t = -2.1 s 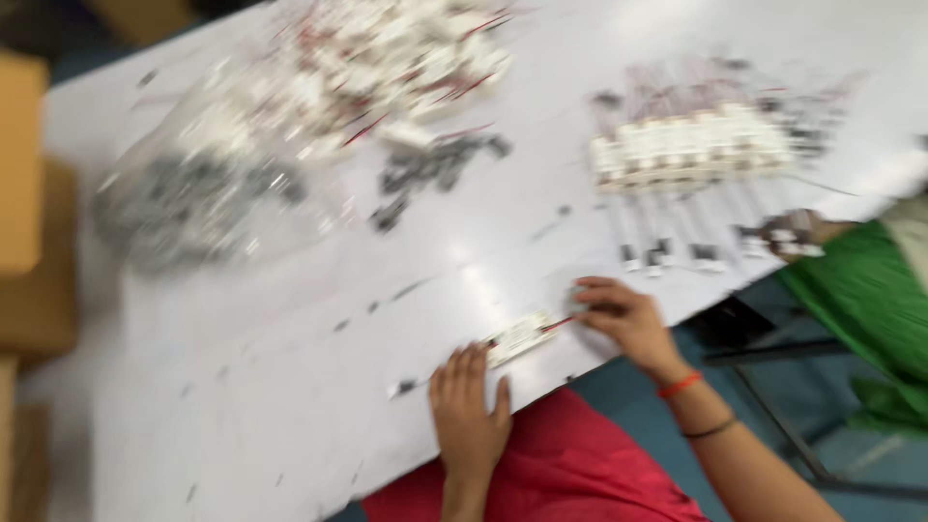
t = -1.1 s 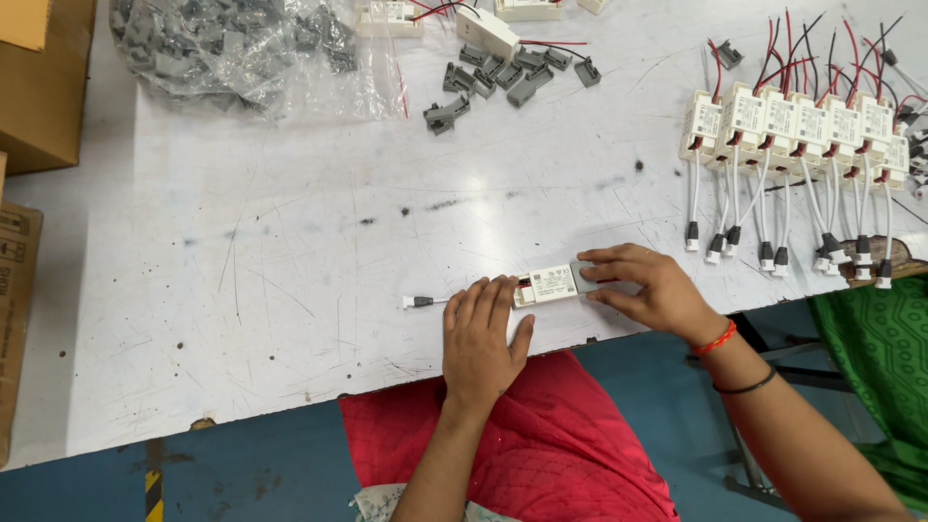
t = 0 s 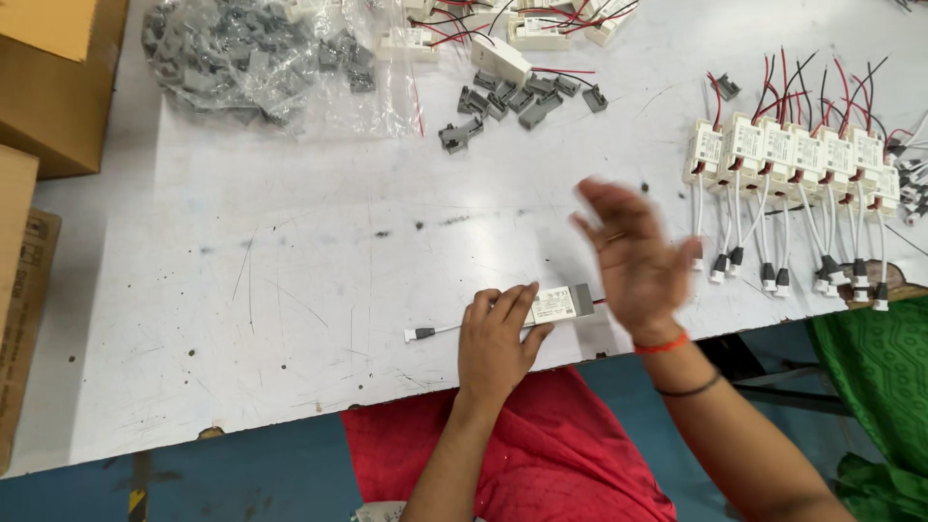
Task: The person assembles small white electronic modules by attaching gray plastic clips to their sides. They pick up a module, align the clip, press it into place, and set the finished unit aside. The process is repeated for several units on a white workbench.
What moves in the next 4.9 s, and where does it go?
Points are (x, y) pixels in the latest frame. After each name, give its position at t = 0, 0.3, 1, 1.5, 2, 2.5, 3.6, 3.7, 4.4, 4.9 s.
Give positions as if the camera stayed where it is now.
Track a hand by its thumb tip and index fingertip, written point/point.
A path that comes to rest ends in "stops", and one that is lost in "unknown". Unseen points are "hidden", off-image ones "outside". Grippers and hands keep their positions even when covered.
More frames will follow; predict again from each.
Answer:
white electronic module with wires: (550, 306) (551, 306) (550, 314) (529, 315) (489, 318) (512, 318) (525, 307) (516, 293) (532, 283) (524, 297)
gray plastic clip: (581, 299) (577, 299) hidden hidden hidden hidden hidden hidden (544, 270) (537, 281)
gray plastic clip: (594, 99) (594, 99) (594, 99) (594, 99) (594, 99) (594, 99) (594, 99) (594, 99) (594, 93) (557, 177)
left hand: (550, 328)/(533, 285) (548, 331)/(532, 288) (562, 327)/(546, 297) (523, 298)/(513, 293) (487, 325)/(486, 295) (518, 328)/(511, 298) (538, 312)/(524, 287) (531, 299)/(514, 276) (554, 314)/(530, 266) (539, 312)/(529, 275)
right hand: (706, 245)/(614, 190) (601, 234)/(548, 205) (566, 331)/(561, 299) (530, 339)/(539, 292) (525, 329)/(518, 300) (532, 324)/(528, 294) (535, 263)/(534, 281) (523, 237)/(524, 266) (560, 121)/(559, 120) (596, 124)/(598, 106)

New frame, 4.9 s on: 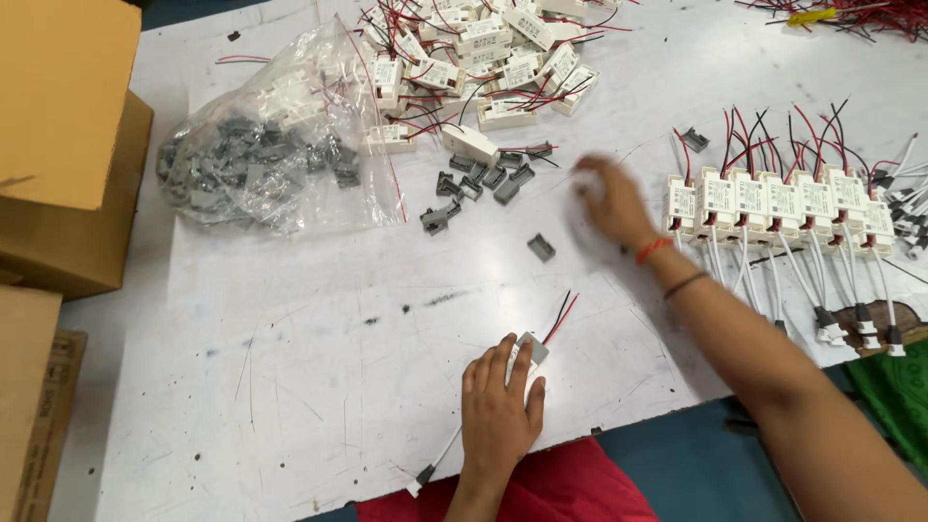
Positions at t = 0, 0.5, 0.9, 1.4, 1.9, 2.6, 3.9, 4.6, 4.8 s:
white electronic module with wires: (522, 365) (521, 368) (521, 361) (513, 365) (535, 374) (518, 360) (547, 374) stops
gray plastic clip: (534, 348) (534, 350) (535, 345) (536, 339) (540, 346) (545, 353) hidden hidden (583, 365)
gray plastic clip: (695, 141) (625, 206) (569, 258) (566, 261) (535, 314) (482, 403) (523, 375) (526, 378) (528, 382)
white electronic module with wires: (680, 207) (680, 197) (650, 219) stops
left hand: (538, 380)/(525, 342) (536, 383)/(524, 343) (535, 368)/(518, 333) (492, 394)/(488, 387) (504, 391)/(490, 361) (458, 375)/(446, 356) (502, 380)/(500, 371) (504, 380)/(502, 374) (486, 333)/(475, 319)
right hand: (578, 184)/(577, 167) (608, 163)/(612, 150) (578, 241)/(559, 227) (583, 267)/(579, 255) (566, 371)/(552, 352) (468, 419)/(470, 397) (543, 395)/(528, 372) (546, 398)/(527, 375) (529, 351)/(507, 321)

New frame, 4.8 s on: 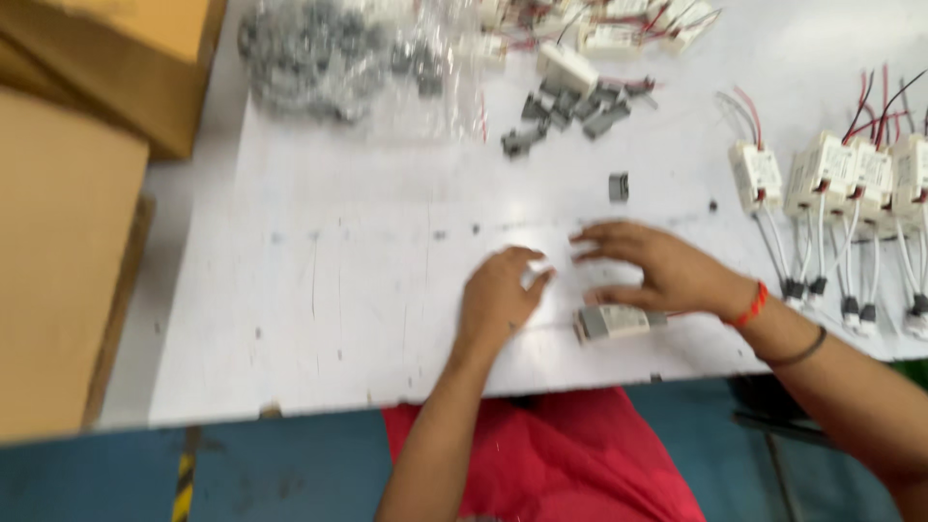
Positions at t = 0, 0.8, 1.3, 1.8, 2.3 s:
pile of white modules: (609, 20) outside outside (750, 8) (797, 9)
left hand: (550, 272)/(539, 257) (500, 192)/(491, 210) (494, 193)/(481, 213) (494, 190)/(484, 211) (500, 177)/(492, 195)
right hand: (598, 294)/(581, 261) outside (580, 21)/(585, 2) (668, 50)/(679, 31) (651, 47)/(667, 1)

